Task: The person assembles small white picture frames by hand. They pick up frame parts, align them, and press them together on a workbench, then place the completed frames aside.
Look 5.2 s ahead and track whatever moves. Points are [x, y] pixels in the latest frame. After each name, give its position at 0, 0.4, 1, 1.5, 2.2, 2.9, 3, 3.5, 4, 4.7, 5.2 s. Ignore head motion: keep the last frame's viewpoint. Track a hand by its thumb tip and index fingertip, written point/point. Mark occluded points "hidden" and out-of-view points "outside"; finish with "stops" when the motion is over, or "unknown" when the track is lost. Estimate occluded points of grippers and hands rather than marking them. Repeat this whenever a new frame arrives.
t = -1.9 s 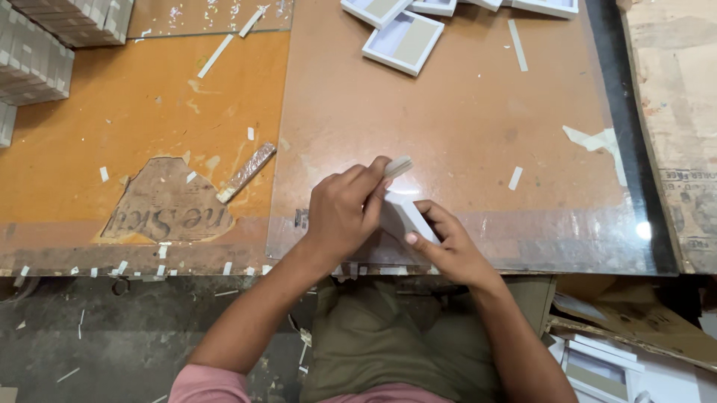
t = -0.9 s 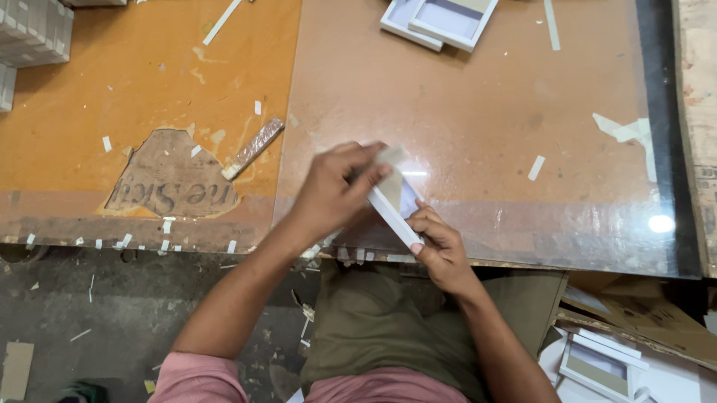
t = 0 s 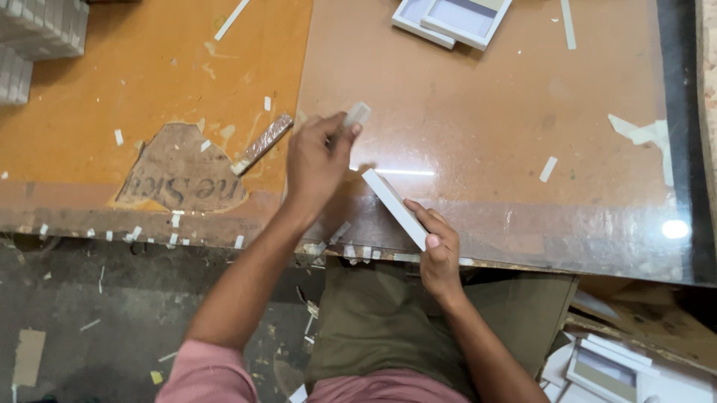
small white box frame: [395, 209] [380, 201] [416, 191] [410, 193] [396, 186] [421, 190] [418, 178] [409, 190] [571, 257] outside hidden
small white box frame: [466, 16] [466, 16] [466, 16] [466, 16] [466, 16] [466, 16] [466, 16] [466, 16] [466, 16] [466, 16] [470, 113]
flat wooden smoothing stick: [345, 125] [417, 222] [424, 228] [418, 225] [422, 222] [391, 153] [385, 190] [404, 171] [346, 207] stops
left hand: [365, 124]/[360, 118] [425, 226]/[421, 207] [411, 242]/[430, 217] [401, 223]/[419, 199] [415, 226]/[428, 199] [413, 164]/[424, 157] [404, 199]/[417, 191] [425, 187]/[439, 179] [362, 224]/[372, 212] [358, 218]/[366, 201] [355, 208]/[366, 188]
right hand: [430, 229]/[408, 197] [401, 265]/[404, 215] [414, 242]/[416, 162] [402, 252]/[404, 181] [417, 236]/[410, 200] [404, 239]/[474, 176] [408, 235]/[471, 176] [407, 238]/[476, 171] [520, 312]/[599, 297] [516, 216]/[560, 188] [460, 179]/[463, 179]

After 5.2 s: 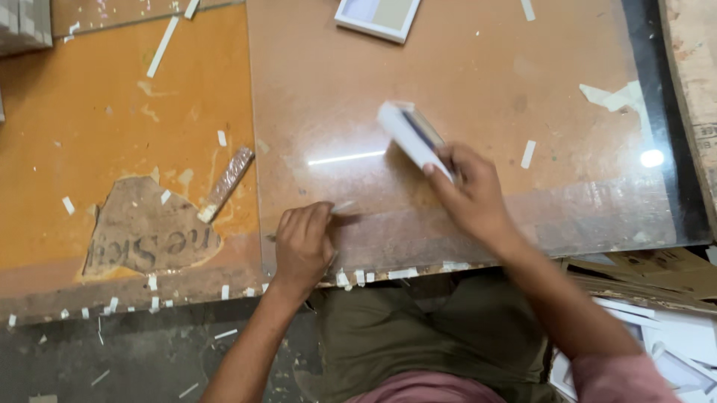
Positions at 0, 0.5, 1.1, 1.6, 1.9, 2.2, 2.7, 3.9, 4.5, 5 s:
small white box frame: [417, 142] [384, 209] [377, 228] [364, 210] [361, 197] [351, 212] [338, 226] [372, 227] [395, 257] [397, 255]
flat wooden smoothing stick: [313, 222] [356, 208] [368, 232] [285, 164] [307, 173] [337, 265] [325, 143] [337, 208] [364, 214] [348, 234]
left hand: [327, 223]/[334, 201] [363, 195]/[361, 185] [380, 236]/[377, 206] [303, 167]/[302, 150] [334, 173]/[343, 156] [355, 262]/[362, 240] [353, 153]/[362, 141] [339, 172]/[335, 171] [390, 181]/[405, 163] [370, 241]/[385, 222]
right hand: [430, 168]/[434, 166] [431, 213]/[396, 204] [409, 225]/[393, 200] [379, 247]/[375, 215] [378, 229]/[372, 211] [379, 235]/[387, 209] [387, 233]/[374, 221] [391, 234]/[388, 232] [395, 239]/[399, 231] [387, 233]/[388, 200]

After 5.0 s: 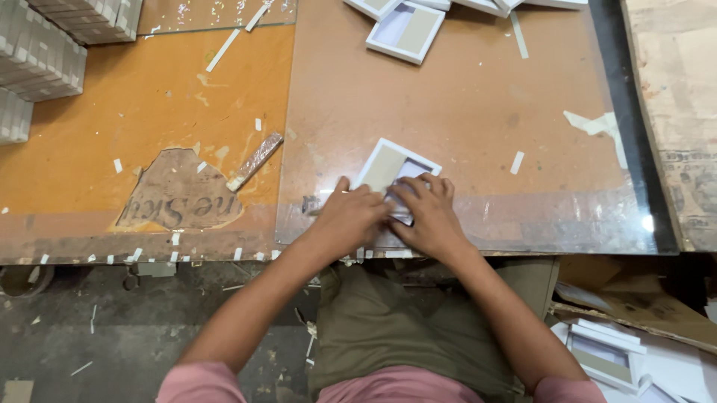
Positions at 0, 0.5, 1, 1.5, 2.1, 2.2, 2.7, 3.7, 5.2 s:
small white box frame: [394, 179] [408, 165] [381, 180] [389, 170] [389, 172] [393, 172] [380, 173] hidden hidden
small white box frame: [406, 32] [406, 32] [406, 32] [406, 32] [406, 32] [406, 32] [406, 32] [402, 25] [408, 193]
flat wooden smoothing stick: [356, 213] [392, 203] [396, 175] [381, 177] [386, 133] [363, 154] [366, 194] [332, 204] [339, 243]
left hand: [376, 222]/[391, 206] [401, 200]/[410, 175] [414, 167]/[411, 166] [402, 186]/[409, 181] [400, 145]/[409, 139] [382, 164]/[393, 156] [392, 180]/[392, 179] [350, 200]/[345, 183] [349, 239]/[371, 228]
right hand: [392, 221]/[396, 191] [447, 180]/[428, 167] [389, 227]/[441, 165] [379, 222]/[446, 166] [386, 216]/[441, 171] [386, 218]/[442, 174] [386, 208]/[430, 170] [378, 79]/[388, 62] [412, 234]/[416, 173]

